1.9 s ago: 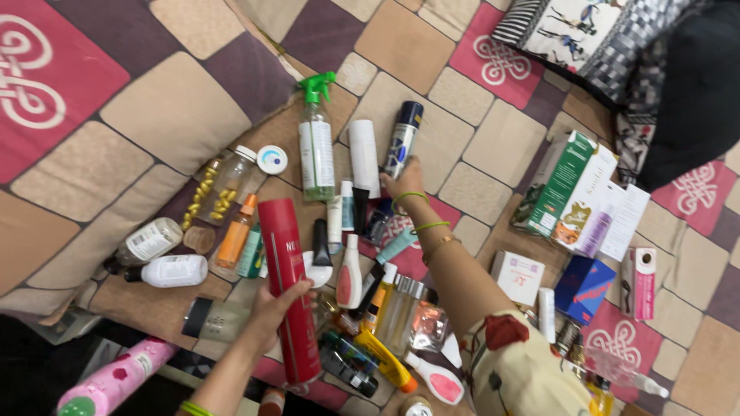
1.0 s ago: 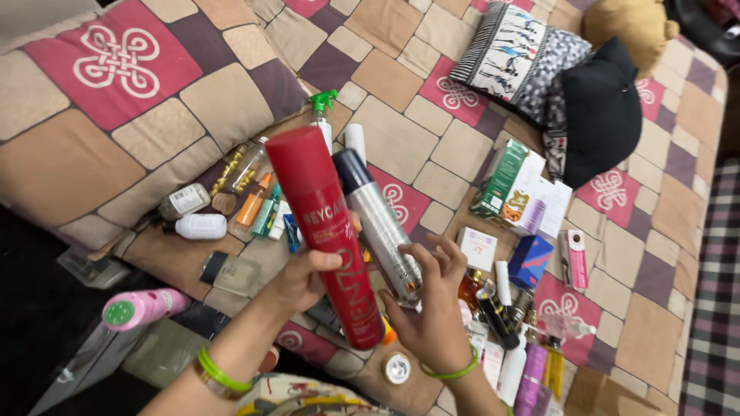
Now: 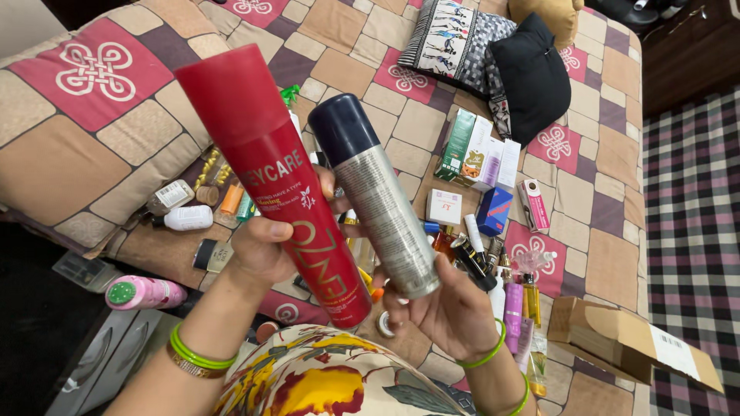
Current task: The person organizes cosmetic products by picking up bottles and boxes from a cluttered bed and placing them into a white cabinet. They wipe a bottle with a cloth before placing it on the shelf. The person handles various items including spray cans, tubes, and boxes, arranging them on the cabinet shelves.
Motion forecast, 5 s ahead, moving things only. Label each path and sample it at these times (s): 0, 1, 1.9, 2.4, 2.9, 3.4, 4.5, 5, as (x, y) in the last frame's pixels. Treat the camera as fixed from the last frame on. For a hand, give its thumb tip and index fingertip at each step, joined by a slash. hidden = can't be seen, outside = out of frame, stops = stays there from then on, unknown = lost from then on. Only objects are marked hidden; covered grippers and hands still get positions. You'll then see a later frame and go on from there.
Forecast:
red spray can: (283, 191) (298, 184) (304, 211) (294, 206) (292, 200) (283, 201) (339, 286) (314, 289)
silver spray can: (376, 199) (380, 212) (384, 217) (376, 210) (376, 206) (370, 207) (353, 343) (358, 310)
navy spray can cap: (343, 128) (361, 139) (363, 146) (354, 138) (357, 135) (352, 136) (522, 277) (641, 406)
left hand: (290, 229)/(324, 183) (311, 229)/(336, 187) (308, 273)/(350, 226) (293, 266)/(344, 217) (290, 261)/(343, 210) (278, 261)/(332, 222) (301, 345)/(364, 284) (274, 359)/(336, 310)
right hand: (444, 261)/(385, 244) (428, 255)/(369, 250) (431, 257)/(364, 260) (421, 253)/(355, 254) (421, 253)/(355, 251) (410, 255)/(351, 250) (510, 211)/(465, 192) (506, 228)/(487, 179)

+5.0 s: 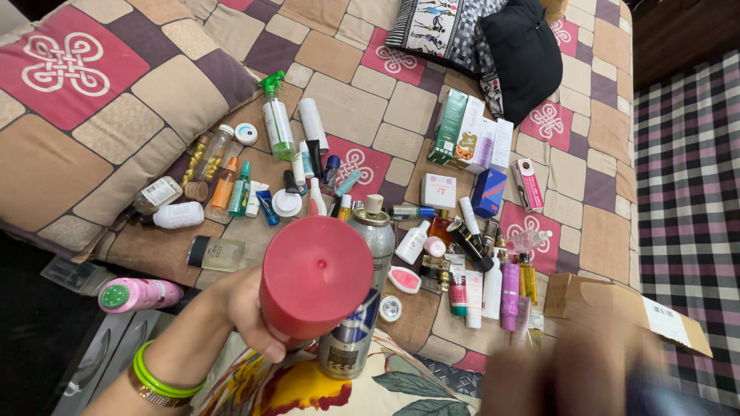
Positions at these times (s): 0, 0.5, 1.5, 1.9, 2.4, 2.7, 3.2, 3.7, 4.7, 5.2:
red spray can: (312, 287) (347, 301) (291, 208) (308, 238) (293, 310) (255, 370) outside (489, 239) (488, 79) (488, 79)
silver spray can: (358, 303) (351, 362) (405, 220) (414, 254) (412, 199) (384, 167) (362, 140) stops
navy spray can cap: (653, 393) (391, 218) (421, 235) (410, 211) (411, 172) (401, 160) (386, 142) stops
green and white Jasmine box: (446, 127) (446, 127) (446, 127) (446, 127) (446, 127) (446, 127) (446, 127) (446, 127) (453, 114) (411, 125)
gold and white Sandal box: (468, 132) (468, 132) (468, 132) (468, 132) (468, 132) (468, 132) (468, 132) (468, 132) (476, 110) (442, 116)
left hand: (277, 360)/(336, 306) (288, 364)/(362, 293) (302, 279)/(344, 189) (308, 222)/(312, 221) (283, 280)/(289, 275) (241, 325)/(260, 318) (323, 294)/(332, 286) (393, 261)/(385, 257) (407, 191)/(411, 190) (391, 196)/(398, 196)
right hand: (512, 221)/(490, 169) (394, 258)/(375, 194) (403, 249)/(428, 181) (407, 228)/(415, 203) (408, 172)/(413, 179) (407, 163)/(396, 171) (369, 360)/(353, 327) (412, 269)/(413, 262) (437, 135)/(469, 117) (423, 160)/(435, 137)

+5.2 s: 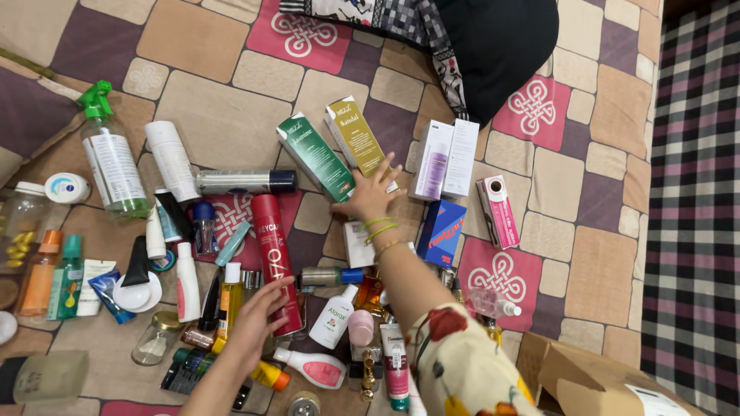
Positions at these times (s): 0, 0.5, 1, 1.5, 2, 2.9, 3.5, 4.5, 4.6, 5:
green and white Jasmine box: (316, 157) (295, 171) (300, 188) (339, 210) (336, 203) stops
gold and white Sandal box: (358, 141) (339, 145) (318, 171) (302, 193) (297, 202) stops
purple and white shampoo box: (434, 159) (434, 159) (434, 159) (434, 159) (389, 230) outside outside outside outside outside
blue and white shampoo box: (461, 157) (461, 157) (461, 157) (464, 148) (408, 163) outside outside outside outside outside
left hand: (271, 294)/(288, 283) (261, 280)/(260, 252) (303, 213)/(298, 201) (314, 242)/(286, 201) (349, 282)/(325, 227) outside outside outside outside outside
right hand: (333, 212)/(353, 172) (326, 238)/(334, 191) (366, 212)/(395, 181) (416, 180)/(463, 143) (392, 266)/(405, 216) outside outside outside outside outside

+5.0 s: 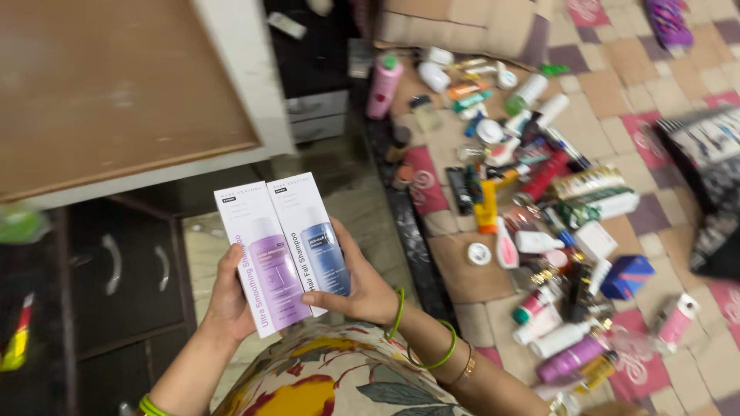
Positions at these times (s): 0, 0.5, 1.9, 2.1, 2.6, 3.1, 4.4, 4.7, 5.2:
purple and white shampoo box: (262, 259) outside hidden hidden hidden hidden hidden hidden hidden
blue and white shampoo box: (311, 240) outside hidden hidden hidden hidden hidden hidden hidden
left hand: (233, 245)/(282, 235) outside/(23, 300) unknown
right hand: (307, 299)/(322, 217) (42, 331)/(36, 264) unknown

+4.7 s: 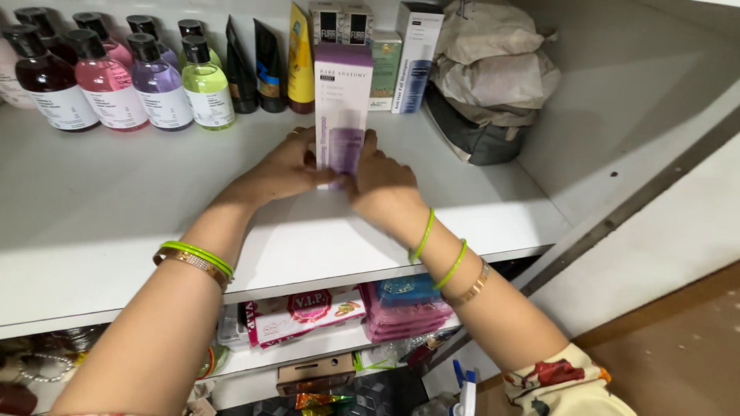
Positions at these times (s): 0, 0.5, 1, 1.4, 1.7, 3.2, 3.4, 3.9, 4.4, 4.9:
purple and white shampoo box: (341, 116) (373, 111) (374, 108) (365, 107) (367, 108) (316, 97) (333, 96) (346, 101) (330, 51) (364, 92)
blue and white shampoo box: (415, 58) (415, 58) (415, 58) (415, 58) (415, 58) (412, 63) (412, 62) (411, 109) (361, 144) (319, 132)
left hand: (334, 178)/(337, 144) (323, 169)/(341, 138) (331, 171)/(347, 136) (332, 169)/(346, 131) (336, 170)/(350, 135) (338, 131)/(297, 99) (338, 133)/(297, 96) (337, 134)/(302, 103) (355, 160)/(337, 86) (322, 132)/(317, 82)
right hand: (346, 184)/(373, 141) (347, 164)/(398, 109) (354, 157)/(389, 115) (366, 147)/(378, 118) (360, 152)/(375, 121) (432, 54)/(427, 7) (426, 65)/outside (411, 87)/(421, 38) (351, 118)/(368, 51) (349, 139)/(359, 81)

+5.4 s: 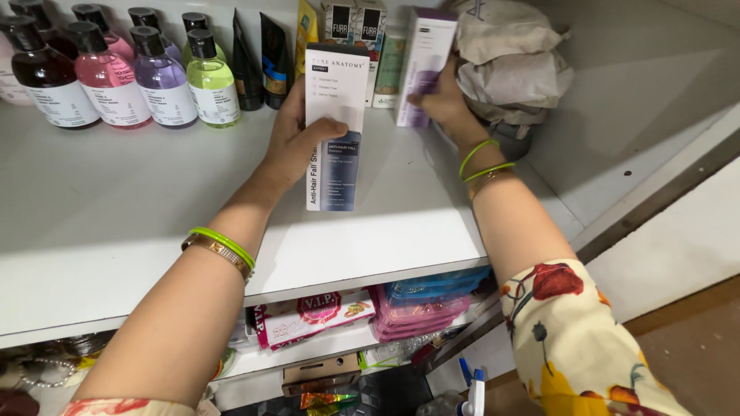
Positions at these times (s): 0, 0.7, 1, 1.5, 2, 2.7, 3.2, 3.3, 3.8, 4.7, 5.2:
purple and white shampoo box: (424, 67) (436, 61) (433, 56) (424, 51) (428, 6) stops
blue and white shampoo box: (335, 128) (335, 128) (336, 127) (340, 125) (362, 121) (396, 107) (430, 77) (435, 73) (438, 68) (427, 67) (435, 62)
left hand: (339, 128)/(334, 79) (339, 128)/(331, 77) (339, 128)/(332, 83) (345, 127)/(336, 83) (360, 133)/(340, 81) (393, 159)/(360, 101) (419, 115)/(388, 85) (423, 109)/(398, 86) (427, 105)/(408, 113) (417, 195)/(412, 185) (420, 198)/(415, 190)
right hand: (411, 97)/(437, 51) (413, 72)/(463, 42) (407, 73)/(459, 42) (429, 91)/(431, 90) (369, 174)/(362, 100) (474, 38)/(495, 9) (471, 36)/outside (472, 33)/outside (470, 42)/outside (415, 106)/(439, 102) (401, 112)/(443, 103)

